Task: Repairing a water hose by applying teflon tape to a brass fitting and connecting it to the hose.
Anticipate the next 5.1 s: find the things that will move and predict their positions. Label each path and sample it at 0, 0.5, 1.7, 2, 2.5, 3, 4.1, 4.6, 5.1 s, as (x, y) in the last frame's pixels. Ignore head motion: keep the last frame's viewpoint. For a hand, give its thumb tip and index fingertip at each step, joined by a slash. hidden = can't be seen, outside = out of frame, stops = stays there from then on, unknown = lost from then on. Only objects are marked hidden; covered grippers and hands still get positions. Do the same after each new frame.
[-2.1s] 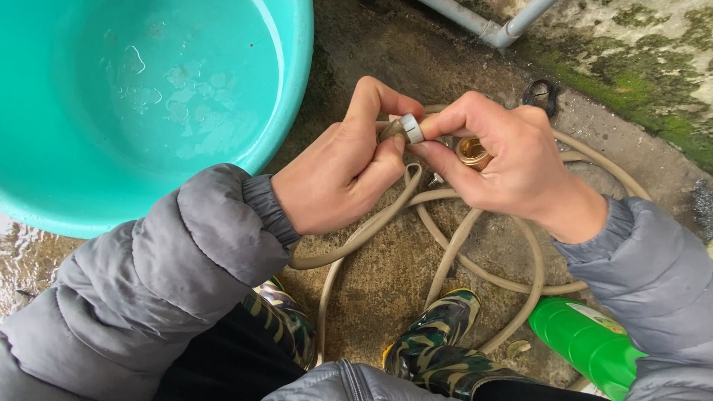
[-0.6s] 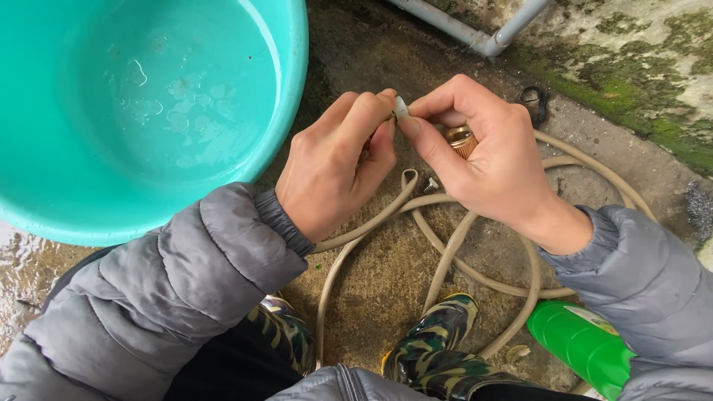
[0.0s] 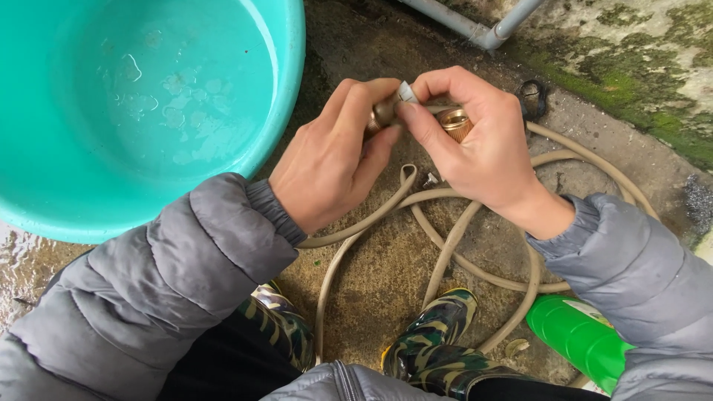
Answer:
beige rubber hose: (356, 227) (359, 223) (364, 230) (362, 220) (367, 208) (371, 217) stops
white plastic ring: (407, 94) (403, 102) (419, 83) (415, 87) (422, 104) (426, 108) (418, 114) (419, 118) (421, 120)
brass hose connector: (453, 124) (445, 129) (467, 114) (474, 114) (489, 128) (491, 125) (465, 134) (475, 137) (467, 137)
knurled brass collar nut: (375, 117) (368, 126) (360, 129) hidden hidden hidden hidden hidden hidden
left hand: (393, 133)/(386, 94) (377, 124)/(372, 127) (391, 109)/(394, 96) (383, 110)/(399, 90) (402, 122)/(404, 123) (399, 131)/(408, 124) (388, 135)/(402, 136) (381, 135)/(396, 145) (384, 142)/(404, 141)
right hand: (404, 109)/(410, 107) (399, 116)/(406, 117) (413, 99)/(426, 100) (414, 105)/(430, 105) (428, 116)/(432, 114) (427, 116)/(434, 119) (417, 122)/(427, 133) stops

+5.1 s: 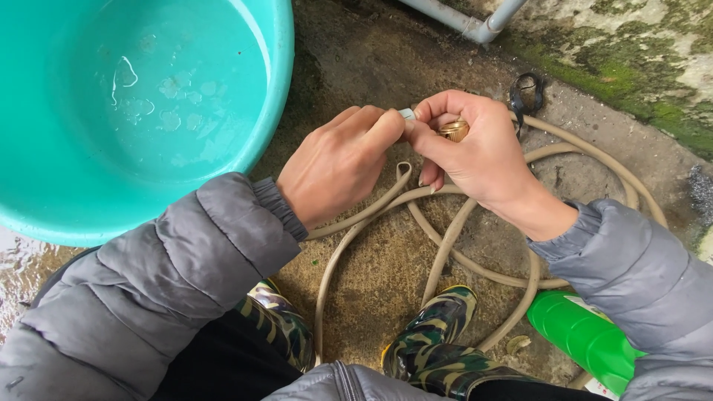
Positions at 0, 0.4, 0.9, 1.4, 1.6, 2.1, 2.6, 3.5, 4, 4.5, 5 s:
white plastic ring: (407, 115) (408, 113) (410, 124) (403, 114) (402, 106) hidden hidden hidden hidden (409, 164) (412, 160)
brass hose connector: (453, 130) (456, 131) (469, 136) (463, 121) (458, 123) (437, 134) (442, 138) (448, 143) (437, 156) (425, 168) (432, 165)
left hand: (370, 138)/(390, 136) (389, 131)/(380, 145) (385, 136)/(384, 146) (390, 131)/(395, 109) (378, 120)/(378, 100) (376, 123)/(386, 117) (386, 153)/(406, 119) (389, 136)/(394, 130) (380, 160)/(401, 136) (382, 164)/(395, 134) (384, 149)/(392, 143)
right hand: (402, 122)/(414, 132) (403, 124)/(415, 131) (414, 130)/(413, 138) (405, 114)/(406, 128) (406, 110)/(407, 94) (395, 123)/(393, 130) (410, 139)/(414, 158) (411, 139)/(405, 148) (400, 153)/(393, 162) (395, 149)/(391, 165) (399, 139)/(387, 154)

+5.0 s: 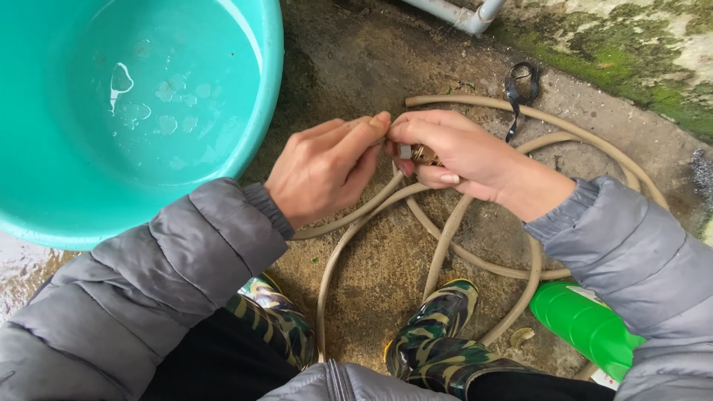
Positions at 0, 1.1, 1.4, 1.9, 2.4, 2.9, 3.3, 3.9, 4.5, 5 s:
white plastic ring: (404, 151) (390, 117) (393, 117) (389, 121) (387, 116) (383, 118) (372, 108) (370, 106) (373, 112) (368, 99)
brass hose connector: (424, 156) (445, 140) (453, 132) (443, 136) (438, 139) (434, 139) (429, 134) (421, 128) (424, 137) (427, 129)
left hand: (375, 141)/(383, 135) (374, 135)/(382, 123) (378, 136)/(386, 128) (379, 131)/(385, 122) (379, 134)/(385, 122) (378, 139)/(370, 128) (376, 139)/(363, 119) (358, 114)/(358, 154) (360, 116)/(357, 156) (358, 108)/(367, 105)
right hand: (390, 131)/(379, 147) (401, 113)/(384, 123) (400, 120)/(387, 116) (397, 126)/(392, 127) (389, 128)/(388, 124) (385, 129)/(384, 126) (376, 120)/(375, 115) (376, 117)/(376, 110) (369, 118)/(364, 112) (378, 117)/(369, 98)

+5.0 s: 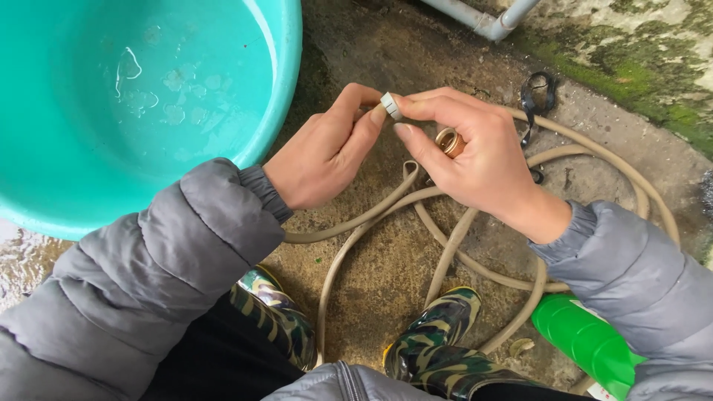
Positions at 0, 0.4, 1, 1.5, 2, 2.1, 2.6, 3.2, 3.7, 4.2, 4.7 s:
beige rubber hose: (359, 221) (359, 219) (355, 232) (351, 239) (353, 242) (353, 243) (353, 242) (356, 248) (362, 238) stops
white plastic ring: (391, 107) (391, 114) (385, 109) (379, 105) (366, 116) (368, 111) (372, 115) (376, 108) (384, 86) (383, 84) (387, 89)
brass hose connector: (450, 143) (445, 150) (411, 175) (423, 149) (409, 166) (408, 166) (412, 156) (417, 148) (441, 134) (445, 141) (453, 141)
left hand: (381, 116)/(388, 112) (377, 136)/(405, 70) (367, 79)/(362, 116) (373, 83)/(383, 108) (353, 85)/(362, 122) (356, 85)/(367, 119) (360, 84)/(374, 115) (367, 94)/(387, 104) (375, 103)/(394, 68) (388, 107)/(386, 84) (389, 109)/(388, 89)
right hand: (400, 127)/(392, 106) (394, 142)/(400, 124) (364, 158)/(378, 86) (367, 139)/(392, 112) (366, 146)/(375, 123) (366, 146)/(375, 121) (360, 139)/(388, 111) (371, 129)/(392, 107) (390, 118)/(412, 87) (392, 120)/(398, 89) (393, 127)/(404, 95)

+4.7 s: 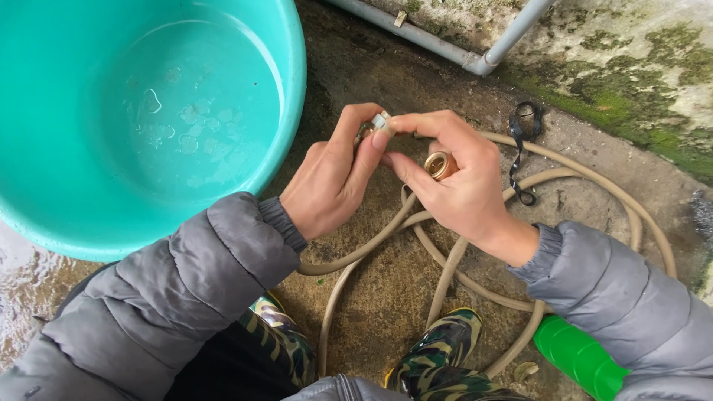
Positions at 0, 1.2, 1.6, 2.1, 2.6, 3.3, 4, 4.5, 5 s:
beige rubber hose: (361, 252) (356, 250) (356, 245) (361, 239) (360, 237) (364, 241) (362, 232) (360, 240) (363, 239)
white plastic ring: (381, 123) (394, 118) (394, 130) (397, 136) (397, 136) (398, 122) (417, 159) (411, 168) (406, 169)
brass hose connector: (440, 166) (466, 142) (462, 147) (475, 147) (478, 150) (441, 94) (434, 153) (427, 162) (429, 160)
knurled brass collar nut: (367, 133) (380, 133) (385, 139) (388, 141) (387, 137) (388, 125) (408, 159) (404, 169) (398, 170)
left hand: (382, 140)/(383, 123) (389, 155)/(393, 110) (391, 157)/(404, 110) (389, 161)/(400, 124) (392, 159)/(406, 114) (391, 146)/(395, 127) (408, 181)/(403, 168) (408, 191)/(407, 180) (403, 196)/(392, 179)
right hand: (387, 155)/(395, 128) (408, 127)/(406, 101) (407, 139)/(411, 119) (407, 146)/(403, 117) (415, 153)/(405, 117) (441, 92)/(430, 72) (455, 128)/(440, 132) (449, 136)/(435, 137) (427, 154)/(420, 146)

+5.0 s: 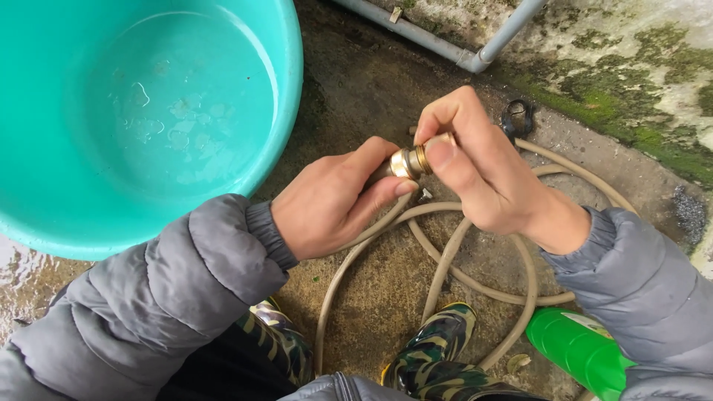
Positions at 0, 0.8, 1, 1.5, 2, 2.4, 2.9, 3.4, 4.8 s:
beige rubber hose: (365, 234) (372, 235) (369, 231) (367, 225) (366, 233) (354, 254) (369, 231) (346, 265) (344, 265)
brass hose connector: (431, 154) (433, 173) (434, 159) (413, 171) (423, 143) (430, 157) (434, 169) (440, 179) (430, 185)
knurled brass collar nut: (400, 165) (398, 182) (400, 170) (391, 174) (389, 151) (395, 165) (402, 176) (408, 183) (402, 192)
left hand: (406, 190)/(393, 174) (407, 206)/(399, 171) (407, 197)/(402, 160) (401, 200)/(370, 184) (415, 181)/(400, 129) (408, 189)/(391, 154) (395, 196)/(373, 191) (390, 208)/(374, 187) (382, 213)/(367, 193)
right hand: (430, 148)/(422, 141) (428, 189)/(424, 156) (426, 174)/(421, 146) (426, 159)/(404, 160) (431, 144)/(415, 134) (421, 174)/(419, 144) (394, 198)/(401, 158) (392, 196)/(399, 161) (381, 206)/(401, 177)

